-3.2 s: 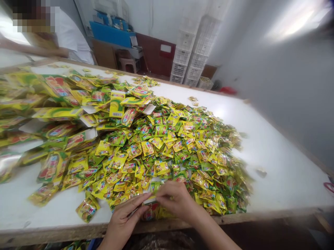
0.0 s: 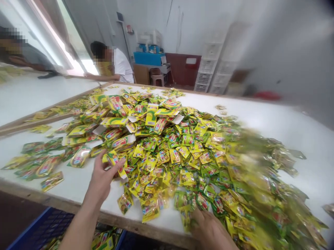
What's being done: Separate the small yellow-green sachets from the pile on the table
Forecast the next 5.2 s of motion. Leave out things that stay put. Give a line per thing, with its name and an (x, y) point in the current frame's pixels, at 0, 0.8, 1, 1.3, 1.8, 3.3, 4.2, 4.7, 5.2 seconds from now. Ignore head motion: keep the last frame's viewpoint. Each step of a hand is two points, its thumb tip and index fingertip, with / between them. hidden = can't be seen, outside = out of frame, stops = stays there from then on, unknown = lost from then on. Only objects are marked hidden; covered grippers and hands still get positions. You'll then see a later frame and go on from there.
yellow-green carton: (113, 162) (186, 208) (181, 210) (182, 212) (183, 211) (183, 213) (184, 214) hidden hidden
bunch of yellow-green sachets: (189, 214) (203, 184) (189, 191) (191, 186) (191, 182) hidden hidden hidden hidden
bunch of yellow-green sachets: hidden hidden hidden hidden hidden hidden hidden (214, 182) (191, 176)
left hand: (130, 164)/(122, 156) (188, 204)/(190, 194) (183, 201)/(185, 189) (184, 204)/(186, 192) (184, 202)/(187, 191) (178, 201)/(183, 197) (179, 214)/(183, 212) unknown
right hand: (201, 226)/(194, 220) (195, 188)/(194, 183) (188, 192)/(187, 188) (187, 188)/(193, 194) (186, 182)/(188, 180) (186, 204)/(185, 202) (190, 214)/(185, 208) (216, 186)/(210, 179) (190, 179)/(192, 178)

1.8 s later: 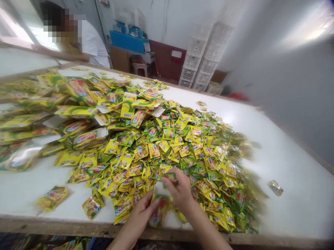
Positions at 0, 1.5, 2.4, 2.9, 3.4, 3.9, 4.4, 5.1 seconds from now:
bunch of yellow-green sachets: hidden hidden hidden (191, 174) (169, 172) (169, 186) (169, 173) (161, 189)
left hand: (161, 198)/(165, 186) (155, 199)/(160, 193) (155, 212)/(159, 208) unknown
right hand: (164, 178)/(166, 176) (163, 200)/(162, 198) (167, 210)/(162, 204) (193, 178)/(188, 172) (168, 174)/(170, 173) (168, 190)/(170, 190) (171, 172)/(172, 168) (156, 197)/(156, 198)

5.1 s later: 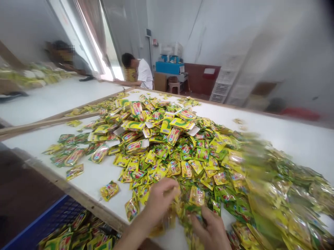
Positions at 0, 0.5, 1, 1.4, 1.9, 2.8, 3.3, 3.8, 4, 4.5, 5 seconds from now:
yellow-green carton: (136, 146) (137, 150) (190, 212) (192, 231) (191, 239) (192, 241) hidden hidden hidden hidden hidden
bunch of yellow-green sachets: (194, 214) (203, 211) (204, 206) (199, 215) hidden hidden hidden hidden hidden hidden hidden
bunch of yellow-green sachets: hidden hidden hidden hidden hidden hidden hidden (213, 206) (203, 204) (200, 202) (194, 203)
left hand: (172, 186)/(176, 182) (146, 157)/(141, 147) (197, 217)/(191, 198) (200, 233)/(198, 219) (189, 221)/(193, 218) (191, 232)/(195, 229) unknown
right hand: (189, 222)/(188, 222) (203, 213)/(202, 213) (203, 210)/(199, 207) (199, 224)/(195, 214) (205, 222)/(201, 218) (202, 238)/(198, 229) (204, 198)/(203, 187) (211, 201)/(214, 199) (210, 202)/(212, 201) (208, 208)/(211, 202) (197, 213)/(198, 205)

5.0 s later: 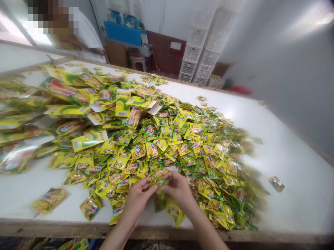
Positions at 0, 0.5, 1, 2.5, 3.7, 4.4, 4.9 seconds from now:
yellow-green carton: (89, 141) (89, 141) (77, 137) (158, 211) (160, 208) (162, 213) hidden
bunch of yellow-green sachets: (159, 181) (160, 191) (163, 198) (165, 195) hidden hidden hidden
left hand: (159, 185)/(159, 178) (154, 197)/(158, 178) (84, 143)/(85, 139) (162, 210)/(164, 203) (155, 198)/(157, 191) (159, 209)/(163, 200) unknown
right hand: (163, 188)/(163, 180) (162, 195)/(158, 193) (164, 200)/(160, 201) (168, 200)/(168, 204) (164, 199)/(163, 194) (167, 208)/(166, 202) (188, 177)/(186, 178)

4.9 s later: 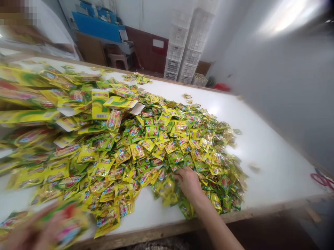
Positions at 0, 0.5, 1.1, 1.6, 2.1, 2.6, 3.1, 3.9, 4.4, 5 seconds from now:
yellow-green carton: (114, 120) (114, 120) (114, 120) (114, 120) (119, 130) (145, 184) (143, 204) (130, 218) (131, 215) (131, 219)
bunch of yellow-green sachets: hidden (165, 184) (154, 195) (157, 198) (164, 198) (160, 172) (148, 192) hidden hidden hidden
right hand: (177, 175)/(175, 176) (165, 187)/(164, 176) (156, 201)/(153, 197) (161, 205)/(158, 199) (163, 199)/(163, 196) (157, 173)/(156, 171) (145, 197)/(146, 198) (137, 214)/(138, 210) (132, 204)/(132, 198) (132, 215)/(134, 207)

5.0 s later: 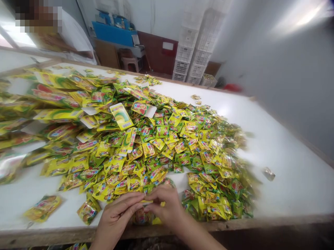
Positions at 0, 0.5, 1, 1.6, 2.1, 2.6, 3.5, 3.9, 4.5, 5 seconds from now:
yellow-green carton: (128, 141) (128, 141) (128, 141) (128, 141) (128, 141) (128, 141) (160, 204) (158, 206) (161, 208) (160, 207)
bunch of yellow-green sachets: hidden (168, 186) (165, 192) (163, 192) (162, 197) (162, 195) (163, 190) (161, 194) (162, 196) hidden
right hand: (143, 208)/(145, 201) (169, 181)/(169, 177) (165, 191)/(168, 182) (166, 192)/(172, 187) (168, 199)/(166, 193) unknown

